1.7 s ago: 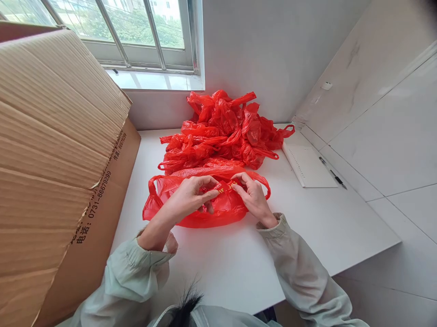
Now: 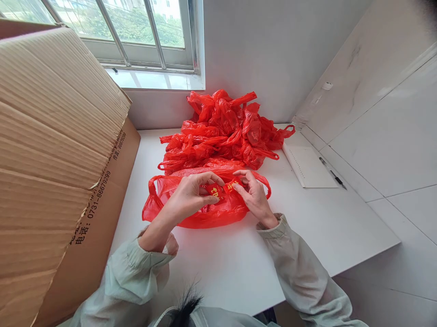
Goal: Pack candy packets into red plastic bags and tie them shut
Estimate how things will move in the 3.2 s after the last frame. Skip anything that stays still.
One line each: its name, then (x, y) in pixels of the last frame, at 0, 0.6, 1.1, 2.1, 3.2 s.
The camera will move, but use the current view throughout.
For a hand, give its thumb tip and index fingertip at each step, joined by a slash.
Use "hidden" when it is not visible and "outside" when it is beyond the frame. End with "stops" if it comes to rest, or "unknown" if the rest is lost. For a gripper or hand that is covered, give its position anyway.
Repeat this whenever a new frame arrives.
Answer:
red candy packet with gold lettering: (232, 185) (232, 185) (233, 186) (227, 193) (219, 202)
red candy packet with gold lettering: (214, 192) (217, 194) (216, 198) (219, 210) (219, 210)
left hand: (221, 198)/(224, 190) (222, 184)/(222, 189) (220, 190)/(224, 193) (227, 192)/(224, 197) (171, 202)/(172, 206)
right hand: (235, 185)/(233, 177) (238, 183)/(236, 175) (239, 182)/(236, 175) (229, 189)/(227, 192) (245, 179)/(246, 167)

